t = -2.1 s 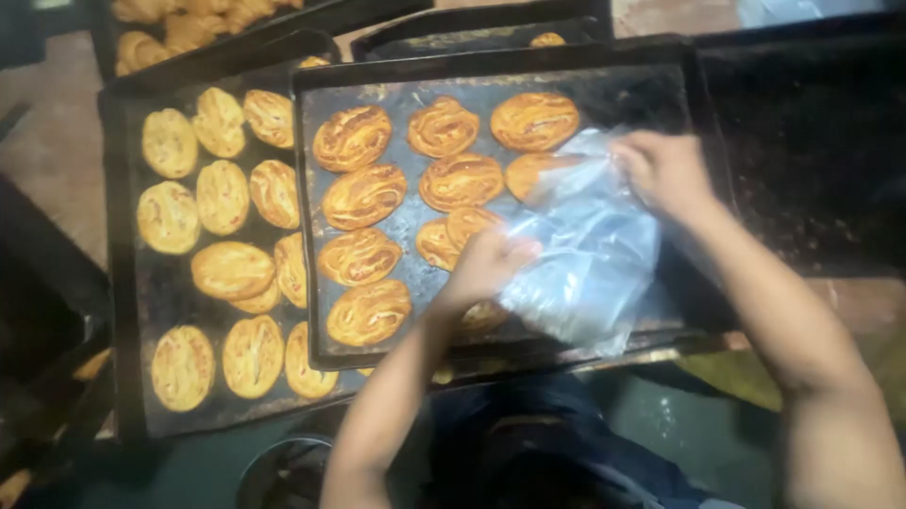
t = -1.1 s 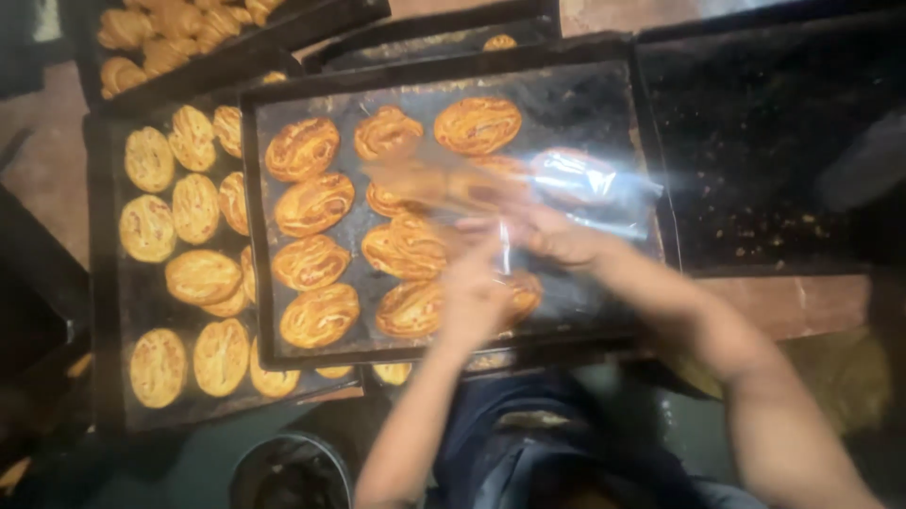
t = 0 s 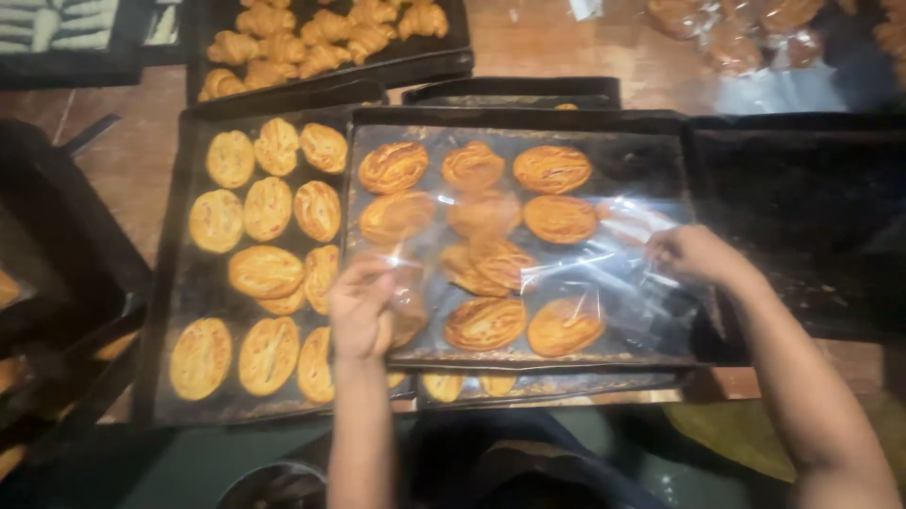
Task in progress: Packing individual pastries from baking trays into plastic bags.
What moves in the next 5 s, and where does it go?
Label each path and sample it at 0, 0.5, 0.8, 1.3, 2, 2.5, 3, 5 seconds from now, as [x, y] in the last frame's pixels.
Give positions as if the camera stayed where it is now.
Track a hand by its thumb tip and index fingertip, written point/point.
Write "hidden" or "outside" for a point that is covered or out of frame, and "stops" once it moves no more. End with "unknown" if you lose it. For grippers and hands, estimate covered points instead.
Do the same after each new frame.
clear plastic bag: [460, 254] [558, 274] [454, 218] [386, 267] [386, 267] [386, 267] hidden [487, 250]
oval swirled pastry: [503, 264] [503, 264] [503, 264] [532, 232] [563, 181] [519, 267] [561, 262] [499, 247]
oval swirled pastry: [464, 269] [464, 269] [464, 269] [495, 273] [502, 224] [508, 233] [534, 251] [493, 255]
left hand: [389, 278]/[385, 271] [526, 290]/[500, 306] [411, 230]/[398, 246] [466, 280]/[483, 255] [485, 215]/[493, 220] [489, 264]/[484, 222] [548, 270]/[552, 217] [586, 267]/[591, 255]
right hand: [649, 260]/[644, 253] [621, 234]/[619, 234] [574, 169]/[582, 148] [541, 242]/[536, 216] [596, 206]/[582, 159] [539, 275]/[512, 230] [575, 247]/[583, 208] [547, 282]/[559, 269]

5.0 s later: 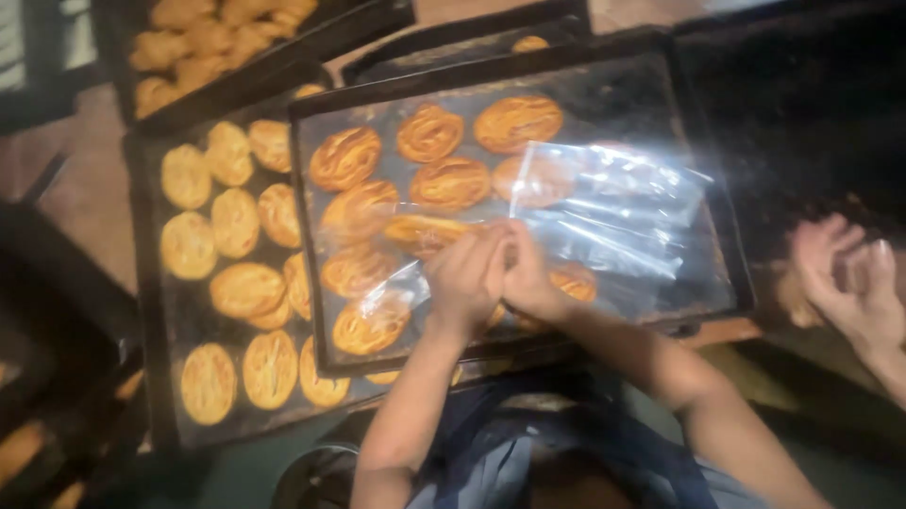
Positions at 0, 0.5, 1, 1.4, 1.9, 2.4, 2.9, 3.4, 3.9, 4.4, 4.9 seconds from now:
dark baking tray of browned pastries: [510, 205] [510, 205] [510, 205] [419, 229] [454, 196] [467, 215] [429, 197] [542, 93] [895, 49] outside [729, 143]
stack of clear plastic bags: [609, 209] [609, 209] [609, 209] [533, 228] [572, 183] [582, 216] [637, 202] [725, 235] [862, 276] outside [488, 297]
clear plastic bag: [403, 247] [642, 20] hidden hidden hidden hidden hidden hidden hidden hidden hidden
oval swirled pastry: [429, 230] [639, 19] hidden hidden hidden hidden hidden hidden hidden hidden hidden
oval swirled pastry: [425, 240] [636, 28] hidden hidden hidden hidden hidden hidden hidden hidden hidden
left hand: [509, 247]/[510, 233] [546, 295]/[553, 282] [259, 462]/[243, 463] [291, 327]/[280, 304] [306, 284]/[306, 263] [310, 305]/[311, 287] [272, 318]/[262, 277] [279, 144]/[279, 101] outside outside [404, 299]/[383, 255]
right hand: [499, 246]/[508, 230] [663, 6]/[652, 13] [545, 60]/[548, 54] [567, 214]/[568, 186] [635, 169]/[640, 163] [625, 182]/[621, 171] [692, 199]/[690, 195] outside [865, 352]/[888, 340] outside [524, 250]/[519, 248]

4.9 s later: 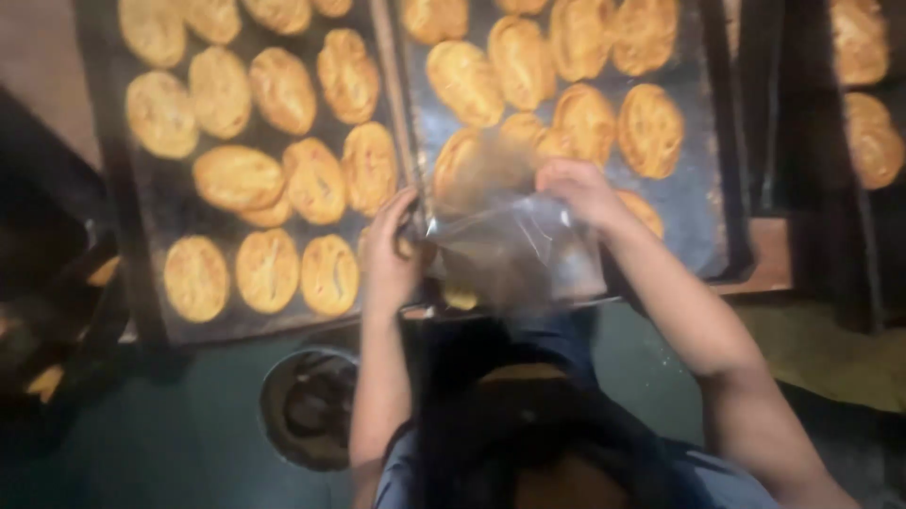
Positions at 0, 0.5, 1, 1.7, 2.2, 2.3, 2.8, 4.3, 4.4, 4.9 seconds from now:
stack of clear plastic bags: [512, 243] [510, 200] [523, 210] [506, 223] [504, 232] stops
oval golden pastry: [464, 82] [464, 82] [464, 82] [464, 82] [429, 85] [439, 73] [419, 149] [538, 114] [578, 109] [614, 223]
oval golden pastry: [521, 61] [521, 61] [521, 61] [521, 61] [521, 61] [521, 61] [521, 61] [541, 102] [582, 100] [615, 209]
left hand: [432, 243]/[415, 192] [532, 255]/[498, 161] [423, 161]/[448, 158] [422, 233]/[422, 240] [391, 205]/[386, 196] [386, 196]/[377, 178] [394, 153]/[378, 131] [467, 170]/[427, 119] [442, 217]/[404, 159] [433, 212]/[431, 209]
right hand: [558, 196]/[552, 191] [536, 163]/[545, 178] [559, 147]/[560, 143] [475, 203]/[478, 201] [434, 110]/[454, 45] [442, 91]/[465, 48] [471, 138]/[459, 127] [547, 145]/[575, 88] [580, 143]/[610, 89] [641, 228]/[631, 183]

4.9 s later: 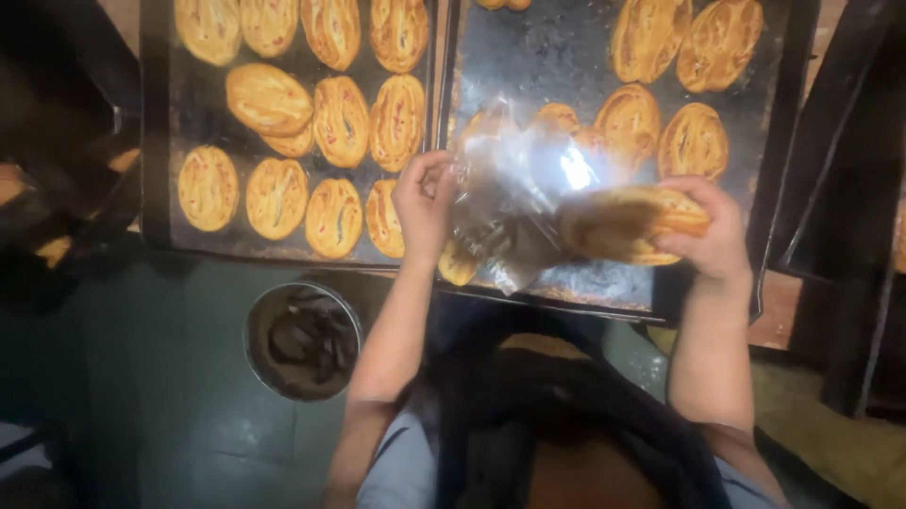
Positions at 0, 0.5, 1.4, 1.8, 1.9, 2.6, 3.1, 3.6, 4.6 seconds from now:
stack of clear plastic bags: [517, 219] [517, 219] [517, 219] [517, 219] [517, 219] [541, 186] [562, 170] [469, 84] [481, 134]
oval golden pastry: [633, 226] [613, 222] [480, 108] outside outside hidden hidden hidden hidden
oval golden pastry: [637, 212] [610, 210] [487, 101] outside outside hidden hidden hidden hidden
clear plastic bag: [495, 163] [597, 156] [498, 113] outside outside hidden hidden hidden hidden
left hand: [453, 169]/[450, 166] [552, 193]/[553, 173] [557, 201]/[557, 176] [429, 239]/[423, 226] [404, 255]/[396, 241] [507, 188]/[505, 174] [519, 134]/[516, 106] [388, 63]/[398, 85] [557, 183]/[553, 201]
right hand: [659, 238]/[663, 190] [617, 260]/[652, 214] [533, 129]/[550, 99] outside outside [565, 86]/[560, 61] [580, 117]/[578, 111] [606, 103]/[612, 93] [625, 214]/[641, 165]

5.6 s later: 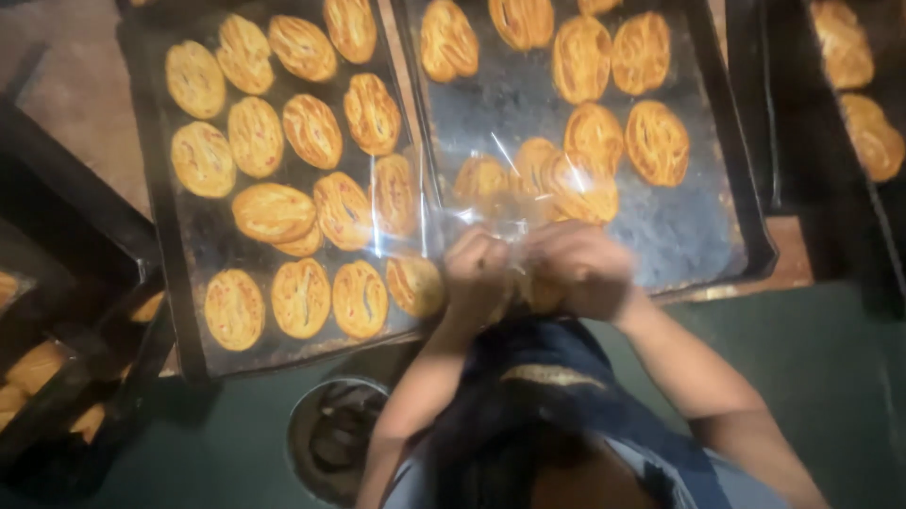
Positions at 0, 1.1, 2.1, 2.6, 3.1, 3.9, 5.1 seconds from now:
oval golden pastry: [582, 59] [582, 59] [686, 59] [587, 123] [627, 159] [683, 192] [559, 291]
oval golden pastry: [593, 139] [632, 131] [650, 80] [575, 131] [610, 154] [680, 201] [549, 288]
clear plastic bag: [517, 205] [489, 207] [489, 207] [489, 207] [489, 207] [489, 207] [506, 202]
left hand: [497, 243]/[494, 257] [627, 128]/[626, 105] [657, 149]/[642, 88] [603, 187]/[568, 129] [623, 210]/[594, 152] [596, 266]/[603, 256] [504, 235]/[505, 217]
right hand: [531, 254]/[538, 245] [632, 211]/[623, 130] [697, 122]/[753, 51] [635, 184]/[595, 109] [638, 202]/[621, 121] [718, 203]/[704, 146] [583, 297]/[588, 247]

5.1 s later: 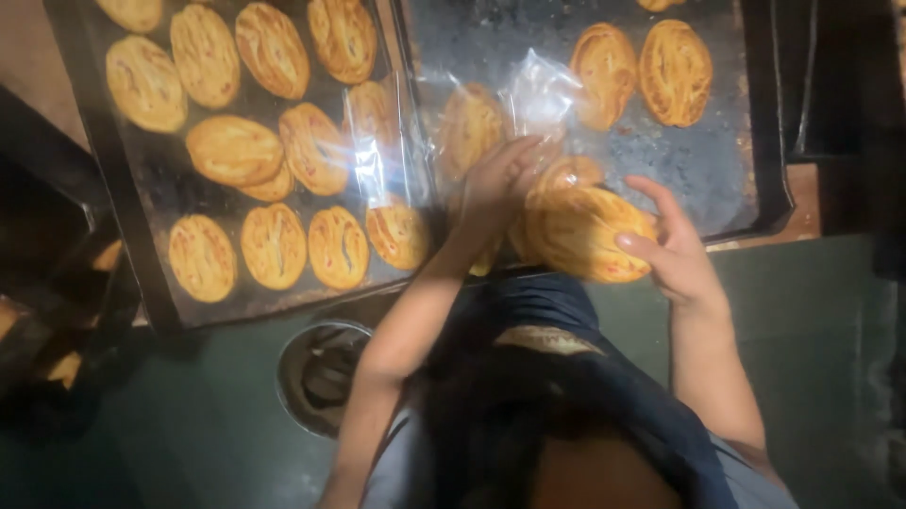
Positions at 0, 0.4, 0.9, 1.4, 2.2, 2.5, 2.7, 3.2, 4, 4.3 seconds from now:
oval golden pastry: [592, 233] [565, 153] outside hidden hidden hidden hidden hidden hidden hidden
oval golden pastry: [578, 226] [554, 159] outside hidden hidden hidden hidden hidden hidden hidden
clear plastic bag: [531, 120] [532, 110] outside outside hidden hidden hidden hidden hidden hidden
clear plastic bag: hidden hidden [786, 39] [786, 39] [532, 93] [580, 200] [609, 246] [567, 227] [517, 209] [517, 209]
oval golden pastry: [540, 95] [540, 95] [540, 95] [540, 95] [540, 95] [540, 95] [540, 95] [540, 95] [545, 106] [626, 96]
left hand: [535, 166]/[537, 143] [573, 171]/[576, 156] [649, 172]/[645, 177] [480, 157]/[477, 142] [497, 142]/[489, 131] [495, 179]/[459, 100] [575, 195]/[570, 132] [516, 191]/[516, 191] [480, 95]/[482, 71] [465, 86]/[468, 78]
right hand: [620, 242]/[631, 183] [587, 180]/[625, 123] outside outside [594, 28]/[589, 17] [653, 80]/[653, 55] [624, 165]/[602, 146] [567, 218]/[576, 201] [571, 113]/[576, 73] [654, 99]/[667, 49]

